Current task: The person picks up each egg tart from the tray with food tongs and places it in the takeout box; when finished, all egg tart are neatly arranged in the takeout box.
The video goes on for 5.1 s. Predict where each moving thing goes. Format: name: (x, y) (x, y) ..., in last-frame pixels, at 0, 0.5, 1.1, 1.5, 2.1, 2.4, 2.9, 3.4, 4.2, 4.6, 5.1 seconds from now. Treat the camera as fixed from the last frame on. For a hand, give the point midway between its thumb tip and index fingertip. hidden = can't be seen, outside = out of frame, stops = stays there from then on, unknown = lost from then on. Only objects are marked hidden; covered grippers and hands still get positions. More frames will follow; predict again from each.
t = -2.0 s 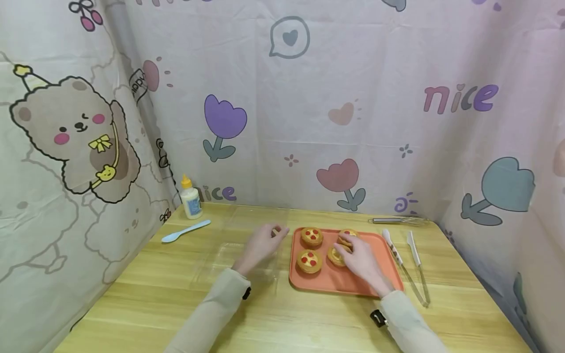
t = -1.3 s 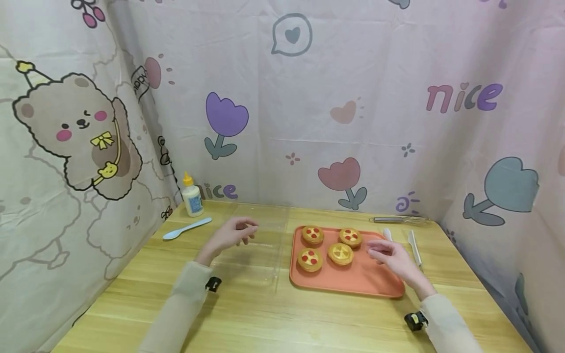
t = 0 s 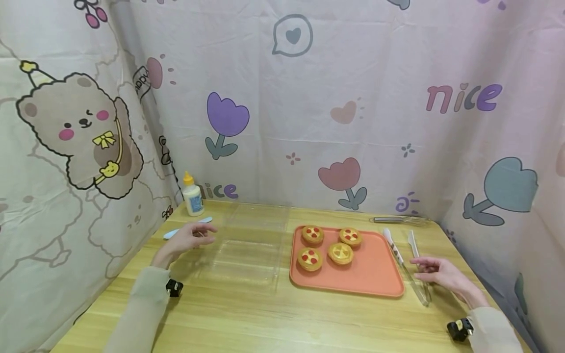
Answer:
white-tipped metal food tongs: (410, 265) (410, 265) (412, 263) (412, 257) (393, 246) (383, 248) (376, 246) (376, 246) (368, 257) (369, 259) (374, 259)
right hand: (411, 272) (412, 273) (416, 270) (416, 266) (398, 252) (391, 250) (385, 254) (388, 257) (381, 265) (382, 267) (388, 265)

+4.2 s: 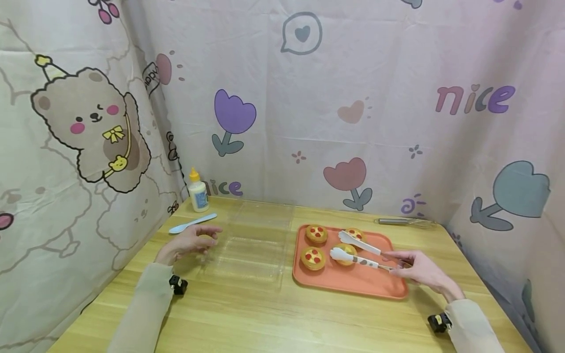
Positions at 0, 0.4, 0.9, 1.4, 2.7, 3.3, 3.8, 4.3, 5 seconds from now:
white-tipped metal food tongs: (373, 257) (374, 259) (379, 258) (381, 264) (375, 257) (364, 250) (348, 246) (335, 244) (316, 241)
egg tart with yellow topping: (345, 255) (345, 255) (348, 258) (348, 257) (343, 251) (331, 241) (317, 237) (304, 234) (286, 233)
right hand: (385, 267) (386, 269) (391, 267) (393, 271) (386, 264) (374, 258) (357, 254) (343, 252) (323, 248)

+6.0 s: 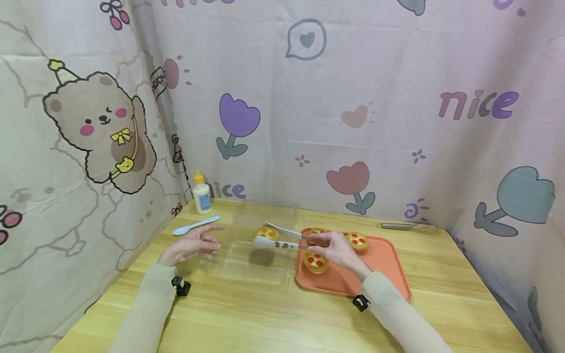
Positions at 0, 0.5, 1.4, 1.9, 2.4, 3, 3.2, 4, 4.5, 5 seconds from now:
white-tipped metal food tongs: (297, 240) (291, 239) (278, 241) (272, 241) (269, 244) (268, 244) (269, 243) (278, 242) stops
egg tart with yellow topping: (267, 235) (261, 235) (249, 238) (243, 239) (241, 243) stops
right hand: (301, 246) (294, 244) (280, 244) (274, 244) (270, 247) (269, 247) (270, 245) (279, 245) stops

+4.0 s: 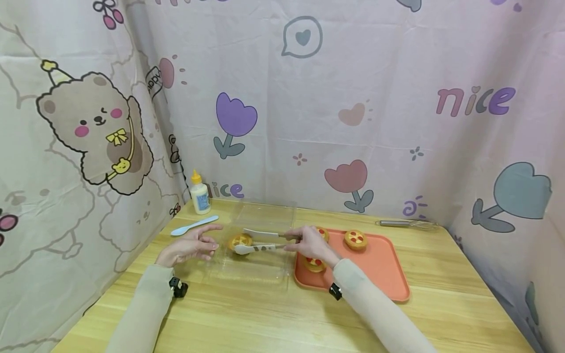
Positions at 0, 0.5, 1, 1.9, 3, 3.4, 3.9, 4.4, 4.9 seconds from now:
white-tipped metal food tongs: (276, 241) (275, 242) (275, 243) (297, 239) (342, 246) (348, 257) (350, 263) (350, 262) (351, 257)
right hand: (277, 244) (276, 244) (277, 245) (302, 244) (350, 251) (357, 260) stops

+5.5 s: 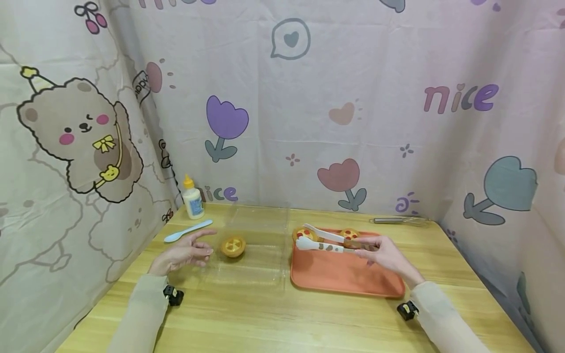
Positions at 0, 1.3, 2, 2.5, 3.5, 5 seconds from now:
white-tipped metal food tongs: (340, 244) (308, 244) (288, 254) (276, 255) (273, 257) (281, 258)
egg tart with red topping: (305, 238) (275, 237) (253, 254) (242, 258) (239, 261) (239, 264)
right hand: (349, 249) (314, 250) (291, 258) (281, 258) (277, 260) (284, 259)

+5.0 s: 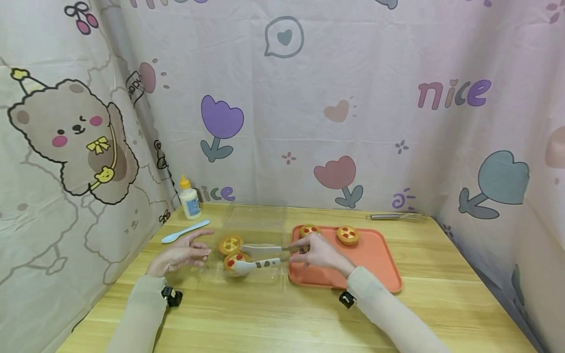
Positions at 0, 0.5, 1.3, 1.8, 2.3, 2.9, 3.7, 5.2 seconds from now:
white-tipped metal food tongs: (278, 256) (274, 256) (292, 246) (316, 240) (333, 238) (352, 237) (373, 237) (379, 243)
right hand: (282, 257) (278, 259) (297, 249) (323, 243) (340, 243) (361, 242) (384, 242) (388, 248)

